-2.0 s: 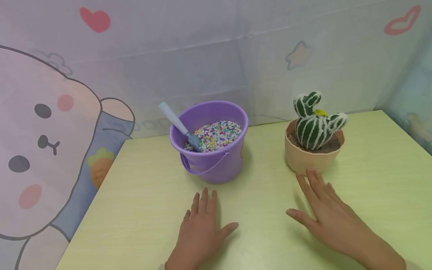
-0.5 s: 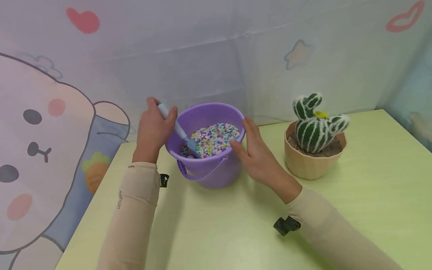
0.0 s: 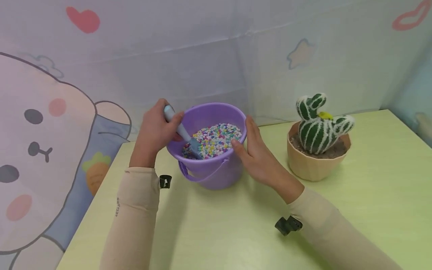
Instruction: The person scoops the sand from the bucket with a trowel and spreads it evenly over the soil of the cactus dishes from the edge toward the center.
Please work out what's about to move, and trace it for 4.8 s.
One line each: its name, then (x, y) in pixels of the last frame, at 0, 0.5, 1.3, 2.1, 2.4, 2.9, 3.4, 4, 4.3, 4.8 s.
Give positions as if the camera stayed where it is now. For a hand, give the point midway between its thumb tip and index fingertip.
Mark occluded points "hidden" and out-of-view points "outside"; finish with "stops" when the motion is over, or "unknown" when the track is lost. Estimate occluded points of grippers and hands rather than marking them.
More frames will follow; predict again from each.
light blue plastic trowel: (184, 133) (189, 131) (195, 132) stops
left hand: (181, 115) (185, 116) (190, 121) (192, 114) (194, 119) stops

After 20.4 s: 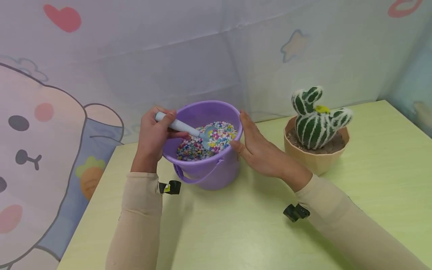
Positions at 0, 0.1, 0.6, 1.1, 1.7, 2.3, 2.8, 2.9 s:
light blue plastic trowel: (190, 130) (191, 130) (187, 134) (188, 130) (188, 122) (228, 115) (246, 118) (245, 117)
left hand: (176, 115) (175, 116) (166, 122) (160, 124) (157, 119) (196, 107) (214, 108) (215, 106)

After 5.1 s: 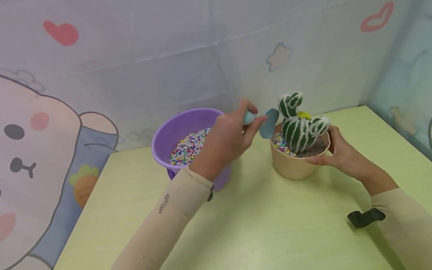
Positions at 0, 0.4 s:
light blue plastic trowel: (261, 121) (239, 119)
left hand: (255, 118) (221, 110)

